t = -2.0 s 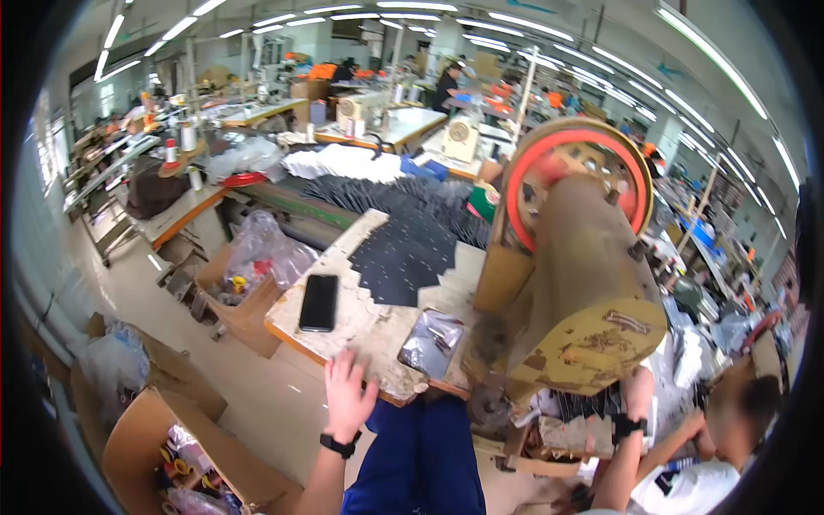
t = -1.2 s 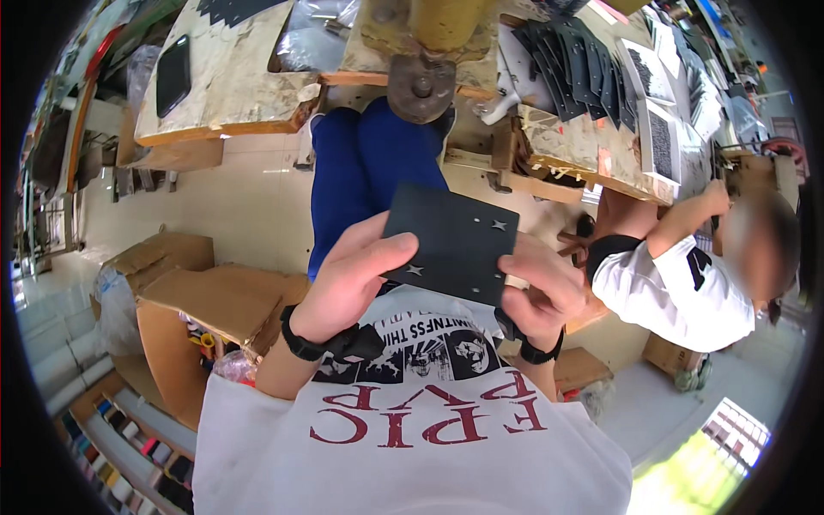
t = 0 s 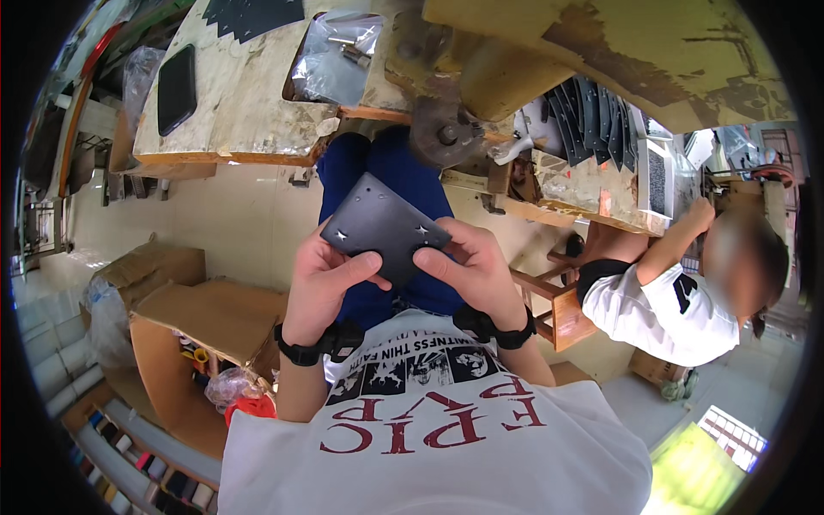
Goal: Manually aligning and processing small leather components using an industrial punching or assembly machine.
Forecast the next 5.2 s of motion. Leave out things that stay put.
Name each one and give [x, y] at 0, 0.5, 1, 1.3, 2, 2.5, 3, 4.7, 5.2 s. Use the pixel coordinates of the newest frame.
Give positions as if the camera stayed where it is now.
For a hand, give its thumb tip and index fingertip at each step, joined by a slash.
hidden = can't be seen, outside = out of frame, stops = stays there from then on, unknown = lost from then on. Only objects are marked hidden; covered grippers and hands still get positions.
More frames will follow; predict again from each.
black studded leather piece: [385, 232] [417, 244] [437, 176] [434, 173] [432, 173] [432, 192] [433, 172] [438, 168] [452, 188]
left hand: [377, 255]/[375, 224] [404, 237]/[394, 241] [424, 135]/[410, 167] [420, 125]/[410, 159] [411, 128]/[421, 146] [414, 162]/[404, 187] [419, 127]/[407, 157] [396, 156]/[405, 160] [423, 176]/[421, 188]
right hand: [420, 258]/[418, 253] [432, 240]/[443, 237] [463, 145]/[459, 168] [469, 136]/[461, 165] [469, 135]/[456, 166] [457, 174]/[461, 189] [466, 134]/[464, 165] [486, 155]/[471, 179] [466, 173]/[466, 176]

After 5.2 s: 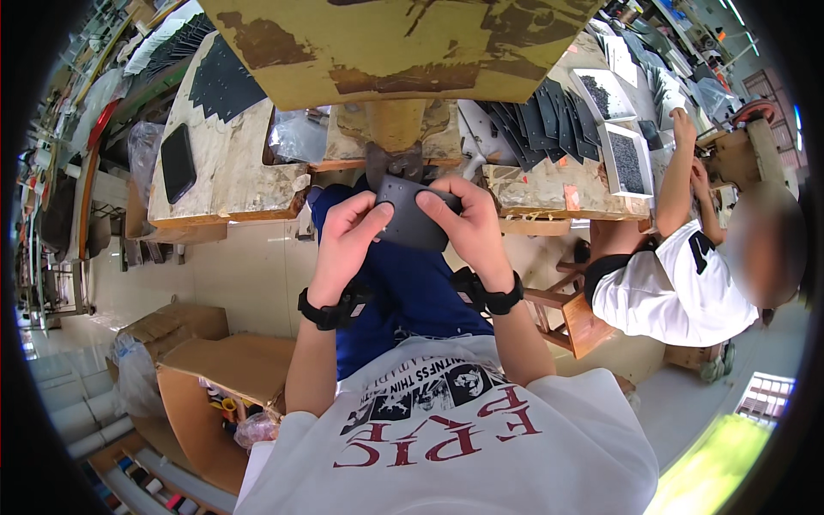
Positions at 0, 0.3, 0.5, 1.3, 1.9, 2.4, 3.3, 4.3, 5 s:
black studded leather piece: [413, 215] [405, 200] [404, 199] [408, 197] [408, 196] [412, 214] [409, 201] stops
left hand: [386, 210]/[388, 220] [379, 181]/[381, 205] [372, 177]/[378, 200] [373, 175]/[385, 179] [376, 178]/[387, 194] [385, 198]/[386, 215] [379, 173]/[373, 199] stops
right hand: [421, 200]/[425, 203] [419, 173]/[421, 186] [417, 169]/[419, 187] [427, 165]/[426, 188] [428, 168]/[432, 191] [435, 195]/[438, 209] [427, 173]/[437, 200] stops

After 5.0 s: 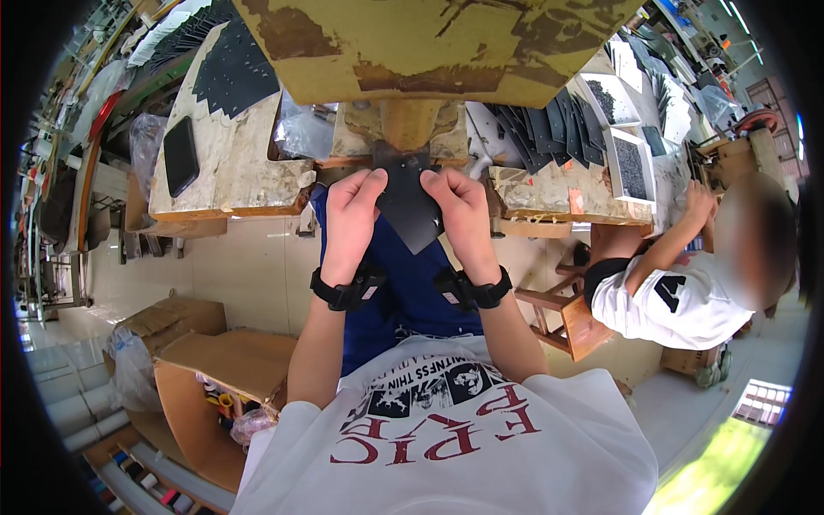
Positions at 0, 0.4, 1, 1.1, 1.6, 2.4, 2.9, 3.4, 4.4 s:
black studded leather piece: [409, 205] [408, 203] [411, 202] [411, 203] [334, 186] [278, 133] [248, 104] stops
black studded leather piece: hidden hidden hidden hidden hidden [595, 133] [591, 136] [536, 186] [403, 274]
left hand: [381, 169]/[378, 200] [379, 167]/[380, 194] [381, 168]/[386, 190] [382, 169]/[382, 194] [301, 164]/[306, 164] [195, 265]/[199, 255] [232, 289]/[239, 290] [263, 276]/[273, 275] [384, 259]/[376, 243]
right hand: [426, 174]/[438, 204] [428, 169]/[433, 199] [431, 171]/[427, 193] [431, 176]/[432, 198] [437, 217]/[441, 221] [604, 142]/[612, 138] [604, 128]/[604, 139] [590, 189]/[579, 181] [426, 269]/[435, 270]

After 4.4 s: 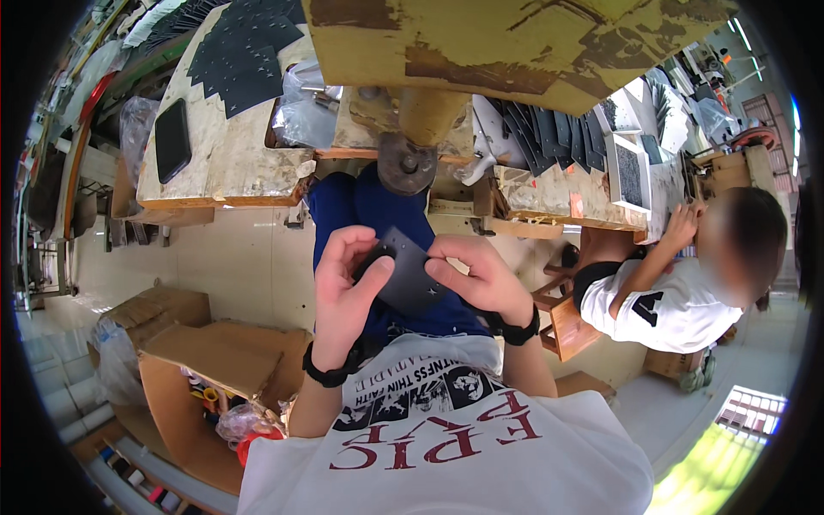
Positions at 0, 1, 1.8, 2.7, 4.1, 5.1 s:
black studded leather piece: [404, 272] [401, 225] [402, 199] [405, 199] [412, 199] [413, 199]
left hand: [386, 257]/[377, 239] [394, 206]/[385, 226] [387, 157]/[395, 182] [385, 166]/[395, 179] [390, 176]/[389, 201] [384, 168]/[390, 188]
right hand: [429, 268]/[437, 269] [418, 213]/[422, 223] [427, 158]/[427, 187] [439, 158]/[431, 182] [429, 176]/[433, 192] [438, 168]/[436, 186]

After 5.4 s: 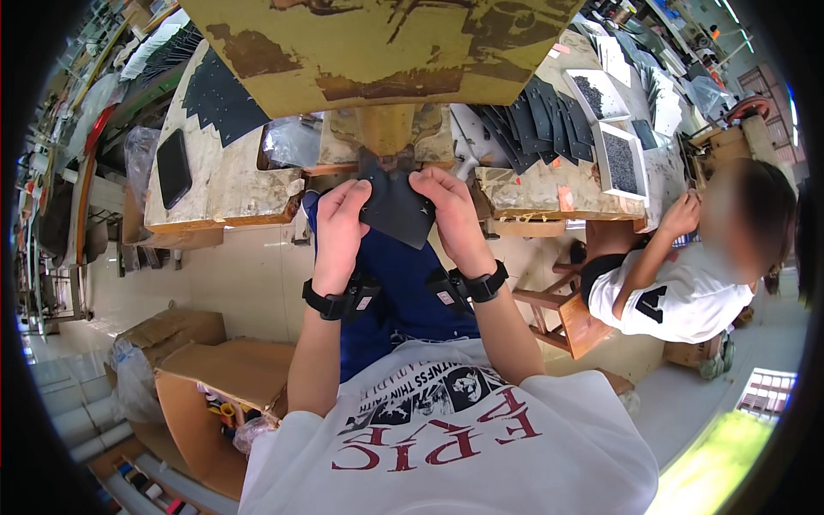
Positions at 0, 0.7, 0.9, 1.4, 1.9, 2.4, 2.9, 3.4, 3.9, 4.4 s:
black studded leather piece: [398, 209] [394, 230] [389, 215] [390, 212] [392, 212] [393, 212] [394, 210] [338, 193] [229, 136] [229, 136]
left hand: [365, 180]/[375, 198] [373, 203]/[364, 226] [367, 181]/[360, 209] [363, 178]/[366, 201] [364, 173]/[362, 202] [363, 177]/[373, 187] [364, 177]/[372, 188] [302, 184]/[310, 191] [192, 175]/[192, 167] [213, 275]/[220, 273]
right hand: [416, 175]/[416, 193] [408, 207]/[422, 226] [409, 190]/[420, 212] [410, 185]/[422, 211] [410, 183]/[420, 211] [412, 183]/[419, 210] [411, 183]/[418, 210] [423, 214]/[427, 221] [518, 187]/[516, 195] [568, 133]/[582, 133]

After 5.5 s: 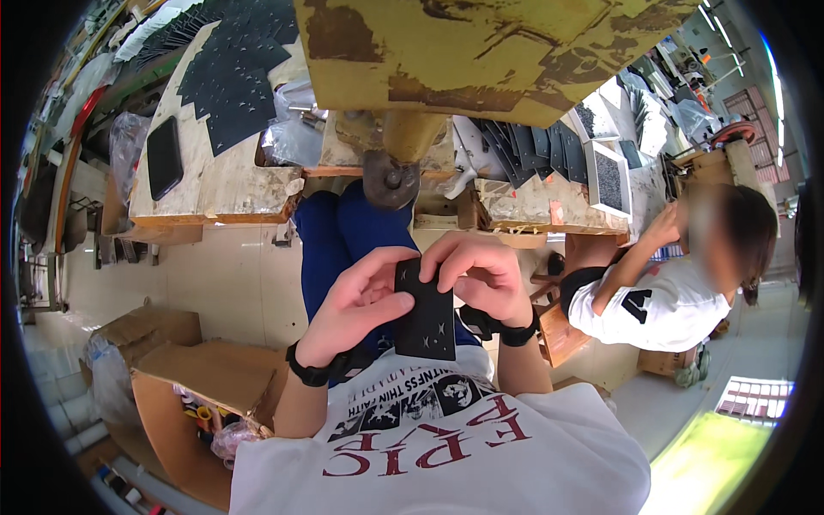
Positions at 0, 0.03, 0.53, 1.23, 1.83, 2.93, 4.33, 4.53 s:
black studded leather piece: [425, 310] [427, 308] [379, 250] [393, 239] [395, 216] [394, 215] [396, 235] [404, 225]
left hand: [404, 291]/[409, 259] [412, 296]/[417, 264] [353, 267]/[350, 254] [373, 225]/[368, 234] [376, 181]/[369, 205] [371, 180]/[376, 198] [368, 228]/[380, 220] [378, 209]/[379, 222]
right hand: [462, 282]/[449, 286] [454, 285]/[440, 290] [418, 267]/[415, 259] [415, 229]/[426, 236] [416, 185]/[422, 206] [419, 181]/[416, 202] [418, 219]/[417, 207] [413, 208]/[416, 214]

